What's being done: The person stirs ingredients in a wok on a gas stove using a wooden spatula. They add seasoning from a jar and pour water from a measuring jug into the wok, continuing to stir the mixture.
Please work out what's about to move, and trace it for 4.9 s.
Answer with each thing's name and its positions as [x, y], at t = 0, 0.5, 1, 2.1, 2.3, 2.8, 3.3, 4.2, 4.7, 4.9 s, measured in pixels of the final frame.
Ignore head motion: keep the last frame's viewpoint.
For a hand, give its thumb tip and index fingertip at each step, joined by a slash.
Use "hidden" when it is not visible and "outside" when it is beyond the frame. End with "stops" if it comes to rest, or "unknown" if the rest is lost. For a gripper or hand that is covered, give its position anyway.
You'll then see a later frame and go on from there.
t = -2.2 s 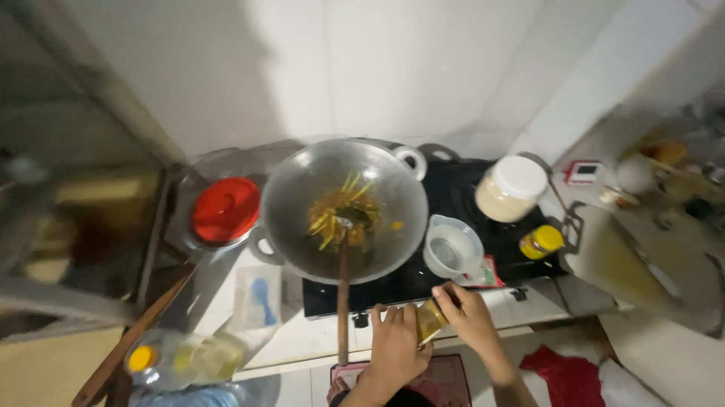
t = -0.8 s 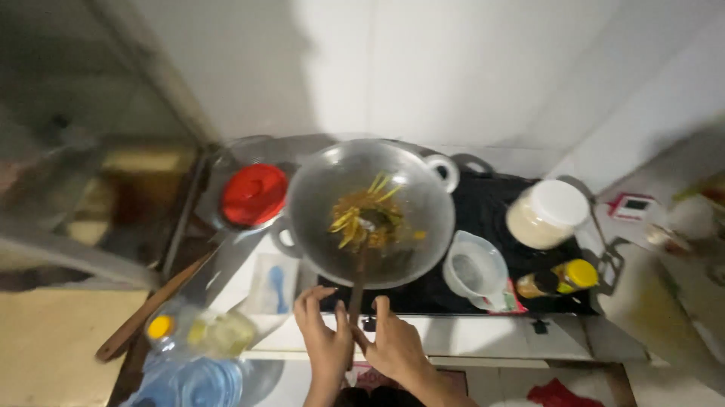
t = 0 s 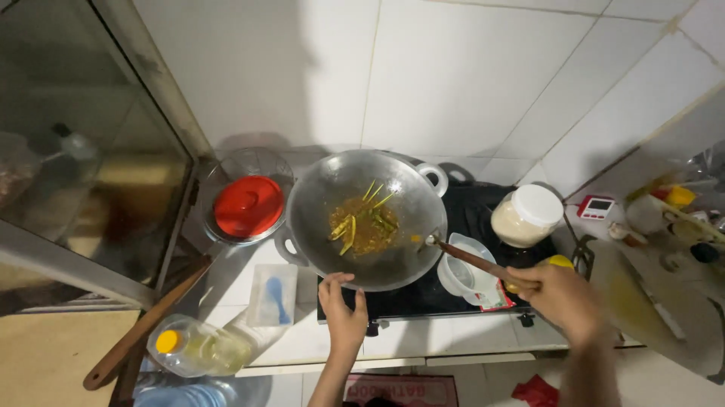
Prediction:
wooden-handled spatula: [485, 266] [421, 267] [434, 262] [452, 277] [419, 250] [408, 255] [393, 259] [394, 263] [417, 268] [397, 249]
left hand: [356, 290]/[354, 280] [341, 303]/[337, 292] [360, 318]/[356, 306] [284, 274]/[271, 269] [275, 255]/[265, 254] [280, 255]/[274, 253] stops
right hand: [521, 293]/[508, 271] [445, 295]/[437, 272] [456, 290]/[445, 273] [477, 309]/[447, 266] [433, 280]/[429, 258] [424, 290]/[418, 267] [408, 289]/[402, 266] [410, 289]/[407, 269] [432, 293]/[427, 271] [412, 280]/[408, 260]

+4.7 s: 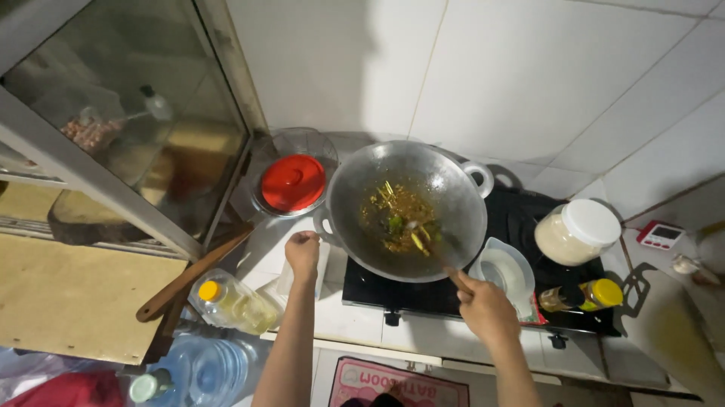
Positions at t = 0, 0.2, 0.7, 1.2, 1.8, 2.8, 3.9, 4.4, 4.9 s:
wooden-handled spatula: [449, 268] [431, 246] [462, 271] [469, 253] [430, 266] [433, 248] [429, 271] [416, 231] [417, 212]
right hand: [460, 295]/[459, 273] [441, 279]/[441, 259] [479, 302]/[474, 279] [490, 287]/[475, 260] [449, 297]/[444, 275] [444, 277]/[438, 255] [447, 300]/[442, 282] [425, 258]/[425, 240] [429, 242]/[427, 223]

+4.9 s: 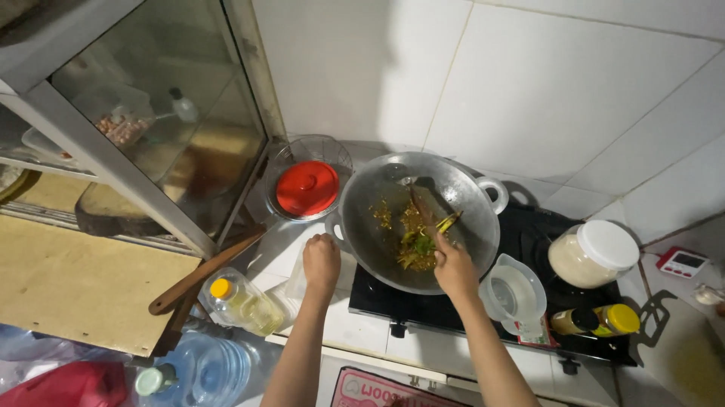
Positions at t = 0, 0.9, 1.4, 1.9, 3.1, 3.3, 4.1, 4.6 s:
wooden-handled spatula: [428, 223] [479, 276] [476, 274] [442, 257] [427, 242] [438, 226] [438, 265] [434, 249]
left hand: [328, 244]/[329, 245] [327, 245]/[328, 249] [325, 245]/[327, 249] [330, 244]/[331, 245] [326, 244]/[326, 244] [328, 243]/[328, 240] [319, 232]/[314, 224] [314, 226]/[313, 218]
right hand: [439, 253]/[438, 234] [494, 310]/[488, 287] [490, 312]/[485, 282] [455, 291]/[451, 268] [434, 264]/[435, 247] [444, 252]/[446, 235] [462, 298]/[453, 280] [444, 278]/[442, 258]

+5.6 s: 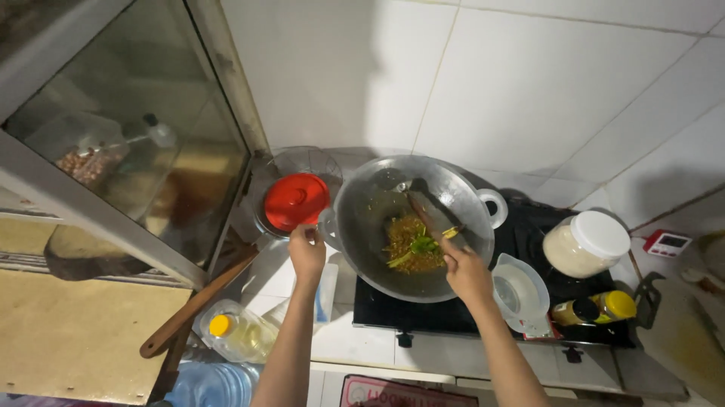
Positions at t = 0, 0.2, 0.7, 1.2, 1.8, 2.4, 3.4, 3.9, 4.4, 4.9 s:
wooden-handled spatula: [434, 231] [471, 274] [469, 265] [475, 263] [460, 266] [439, 264] [444, 257] [471, 270] [477, 272] [485, 263]
left hand: [315, 234]/[316, 229] [314, 236]/[316, 230] [363, 267]/[366, 260] [379, 313]/[384, 307] [384, 321]/[388, 315] [380, 322]/[384, 318] [381, 323]/[385, 317] [382, 317]/[386, 312] [391, 323]/[395, 318] [391, 329]/[396, 323]
right hand: [449, 258]/[443, 235] [491, 309]/[483, 285] [488, 301]/[479, 276] [494, 296]/[482, 271] [474, 292]/[471, 275] [455, 297]/[447, 274] [461, 287]/[456, 265] [485, 312]/[490, 289] [483, 298]/[493, 290] [494, 285]/[488, 280]

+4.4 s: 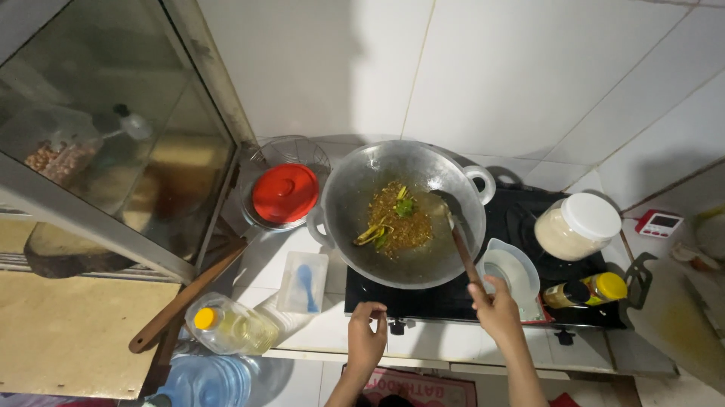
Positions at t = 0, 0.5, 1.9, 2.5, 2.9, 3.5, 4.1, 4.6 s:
wooden-handled spatula: [467, 261] [475, 251] [454, 287] stops
small glass spice jar: [558, 296] [558, 296] [558, 296] [558, 296] [580, 280] [464, 260] [405, 242] [408, 239]
black spice jar cap: [577, 293] [577, 293] [577, 293] [568, 289] [603, 269] [481, 243] [442, 204] [449, 226]
left hand: [381, 314]/[386, 309] [382, 320]/[386, 314] [452, 332]/[457, 329] [542, 315]/[551, 311] [560, 297]/[565, 257] [454, 275]/[452, 260] [413, 267]/[404, 250] [416, 251]/[414, 225]
right hand: [473, 286]/[484, 278] [484, 273]/[478, 268] [530, 343]/[534, 336] [551, 293]/[570, 279] [586, 268]/[580, 258] [461, 247]/[462, 253] [435, 220]/[424, 199] [428, 238]/[421, 226]

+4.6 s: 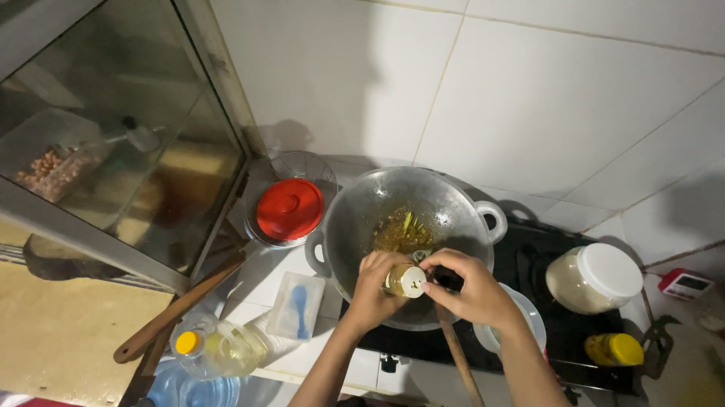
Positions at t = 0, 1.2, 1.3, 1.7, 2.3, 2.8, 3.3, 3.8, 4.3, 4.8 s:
small glass spice jar: [403, 280] [406, 276] [409, 277] [415, 274] [428, 236] [438, 254] [452, 283] [431, 219] [426, 208] [457, 210]
black spice jar cap: [446, 277] [442, 277] [442, 288] [439, 292] [435, 287] [443, 297] hidden hidden hidden [452, 254]
left hand: [412, 293]/[411, 266] [412, 285]/[411, 261] [419, 288]/[415, 260] [438, 295]/[428, 260] [429, 260]/[414, 219] [423, 267]/[390, 211] [450, 296]/[439, 245] [368, 254]/[342, 221] [358, 255]/[342, 229] [378, 253]/[343, 216]
right hand: [424, 285]/[418, 271] [426, 267]/[418, 267] [424, 270]/[410, 271] [431, 260]/[418, 267] [443, 249]/[422, 248] [457, 262]/[428, 261] [468, 276]/[445, 255] [429, 236]/[441, 208] [425, 223]/[443, 199] [467, 221]/[442, 223]

